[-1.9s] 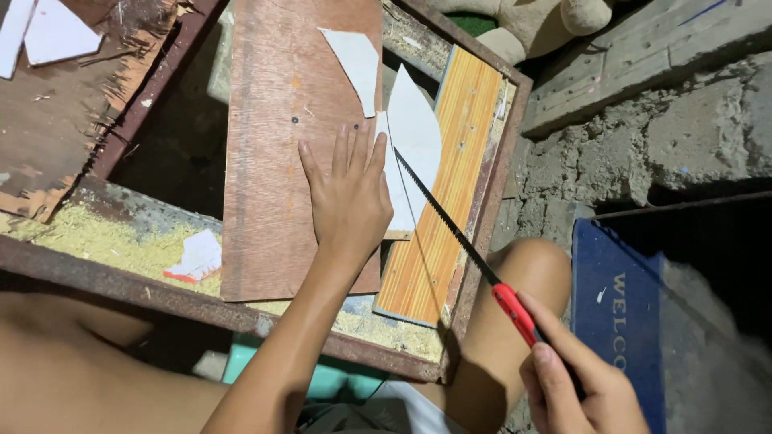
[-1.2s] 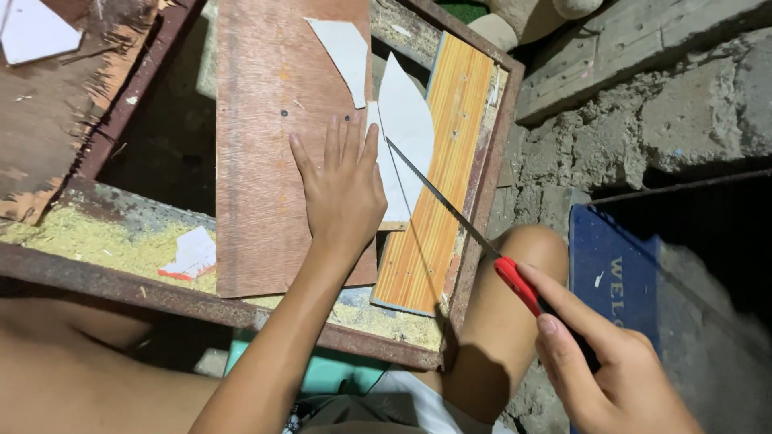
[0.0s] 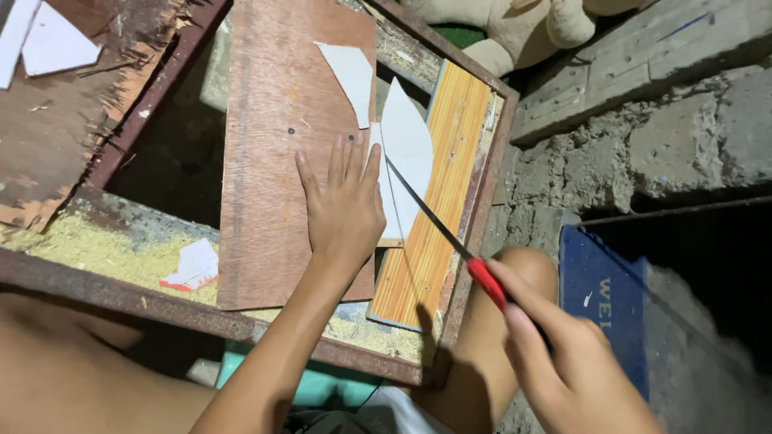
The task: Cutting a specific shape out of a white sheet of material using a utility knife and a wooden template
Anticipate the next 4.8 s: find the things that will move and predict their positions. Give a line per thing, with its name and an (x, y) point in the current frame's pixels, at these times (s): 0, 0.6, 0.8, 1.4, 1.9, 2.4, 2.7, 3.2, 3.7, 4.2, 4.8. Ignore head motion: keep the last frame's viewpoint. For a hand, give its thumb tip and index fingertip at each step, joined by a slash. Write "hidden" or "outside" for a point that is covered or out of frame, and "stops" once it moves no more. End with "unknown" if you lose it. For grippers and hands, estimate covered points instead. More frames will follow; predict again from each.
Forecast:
red-handled hand saw: (475, 264) (398, 181) (397, 179) (401, 173) (406, 164) (403, 183) (404, 186) (426, 127) (403, 165) (409, 150) (466, 303)
leaf-shaped white sheet: (404, 159) (400, 151) (402, 150) (411, 142) (420, 140) (414, 155) (417, 159) (403, 176) (412, 148) (414, 141) (408, 165)
right hand: (512, 315)/(488, 261) (407, 195)/(397, 169) (401, 189)/(393, 166) (401, 185)/(398, 158) (415, 185)/(390, 169) (399, 212)/(385, 219) (394, 231)/(386, 223) (451, 89)/(417, 100) (401, 206)/(402, 206) (405, 192)/(400, 184) (494, 368)/(494, 324)

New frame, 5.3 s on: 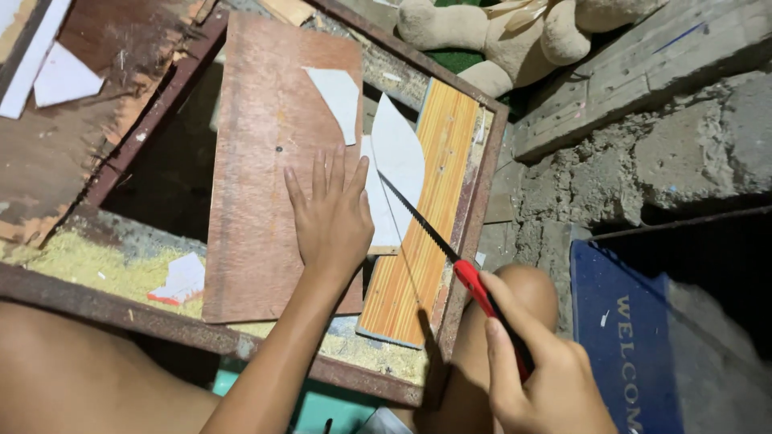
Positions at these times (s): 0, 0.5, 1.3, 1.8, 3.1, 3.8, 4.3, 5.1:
red-handled hand saw: (461, 266) (382, 180) (381, 154) (388, 132) (441, 237) (379, 164) (373, 127) (467, 312)
leaf-shaped white sheet: (393, 171) (395, 153) (394, 137) (389, 156) (387, 158) (390, 141) (388, 118) (396, 161)
right hand: (496, 331)/(486, 271) (386, 198)/(384, 170) (383, 167)/(382, 145) (397, 165)/(387, 130) (469, 281)/(448, 231) (384, 182)/(384, 155) (374, 136)/(376, 117) (507, 379)/(495, 331)

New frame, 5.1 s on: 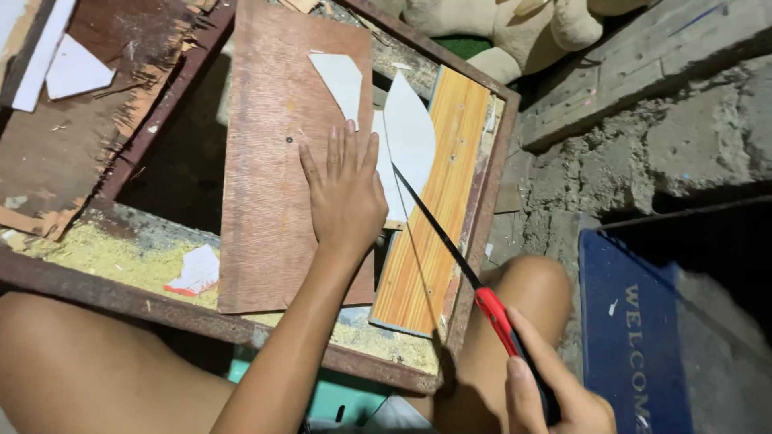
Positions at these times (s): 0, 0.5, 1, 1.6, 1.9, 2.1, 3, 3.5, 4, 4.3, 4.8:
red-handled hand saw: (482, 294) (464, 232) (396, 174) (402, 167) (392, 167) (391, 167) (384, 160) (392, 161) (402, 167) (415, 182) (474, 208)
leaf-shaped white sheet: (407, 147) (405, 147) (403, 141) (412, 130) (402, 132) (400, 132) (393, 123) (402, 120) (408, 131) (420, 147) (475, 175)
small tapered white offcut: (340, 82) (340, 82) (340, 82) (340, 82) (340, 82) (340, 82) (314, 81) (308, 86) (314, 85) stops
left hand: (375, 176)/(374, 134) (376, 179)/(374, 137) (375, 177)/(373, 140) (382, 169)/(381, 132) (378, 171)/(377, 134) (378, 171)/(374, 133) (373, 169)/(365, 127) (379, 175)/(378, 131) (387, 175)/(375, 131) (403, 184)/(377, 141) (444, 226)/(432, 229)
right hand: (523, 359)/(511, 313) (493, 271)/(477, 231) (400, 187)/(396, 163) (405, 187)/(407, 159) (395, 198)/(394, 165) (395, 204)/(394, 172) (386, 212)/(385, 200) (372, 172)/(380, 172) (405, 200)/(401, 182) (419, 214)/(416, 226) (479, 261)/(473, 259)

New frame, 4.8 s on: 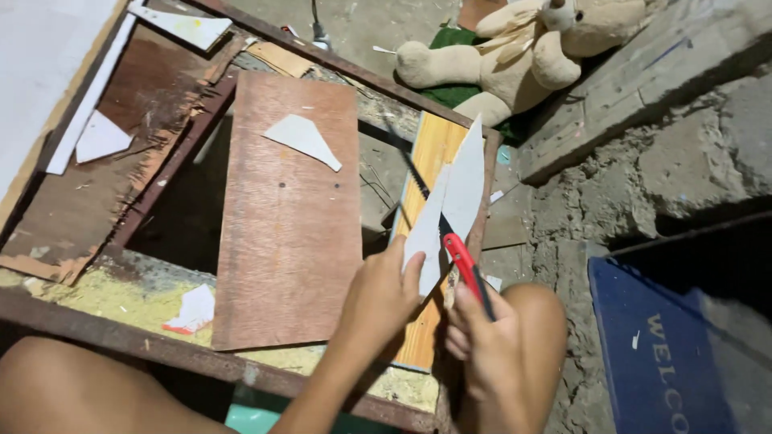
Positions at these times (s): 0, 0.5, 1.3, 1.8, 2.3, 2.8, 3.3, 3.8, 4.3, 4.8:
red-handled hand saw: (450, 239) (599, 207) (434, 308) (440, 312) (425, 274) (370, 202) (377, 172) (449, 222) (465, 336) (446, 311)
leaf-shaped white sheet: (446, 207) (380, 197) (382, 183) (381, 182) (381, 182) (382, 174) (384, 155) (382, 183) stops
left hand: (420, 257)/(411, 261) (365, 239)/(358, 241) (351, 219)/(345, 179) (355, 220)/(354, 176) (359, 225)/(358, 183) (363, 223)/(355, 190) (361, 219)/(361, 187) (361, 223)/(358, 182) (359, 213)/(361, 182) (358, 222)/(361, 188)
right hand: (458, 290)/(454, 288) (586, 272)/(578, 277) (454, 370)/(451, 319) (467, 374)/(459, 324) (440, 312)/(438, 276) (366, 221)/(371, 191) (377, 182)/(383, 163) (485, 285)/(473, 226) (499, 394)/(486, 343) (474, 369)/(463, 315)

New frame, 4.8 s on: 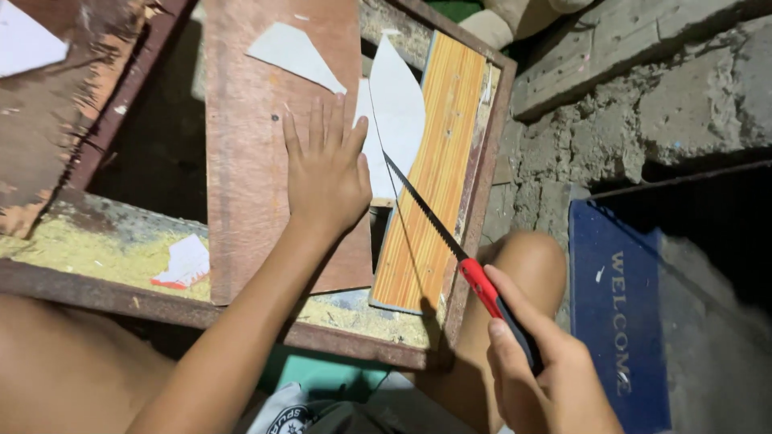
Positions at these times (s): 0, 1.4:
red-handled hand saw: (468, 265) (386, 112)
leaf-shaped white sheet: (391, 118) (397, 85)
right hand: (498, 325)/(484, 269) (386, 127)/(377, 111)

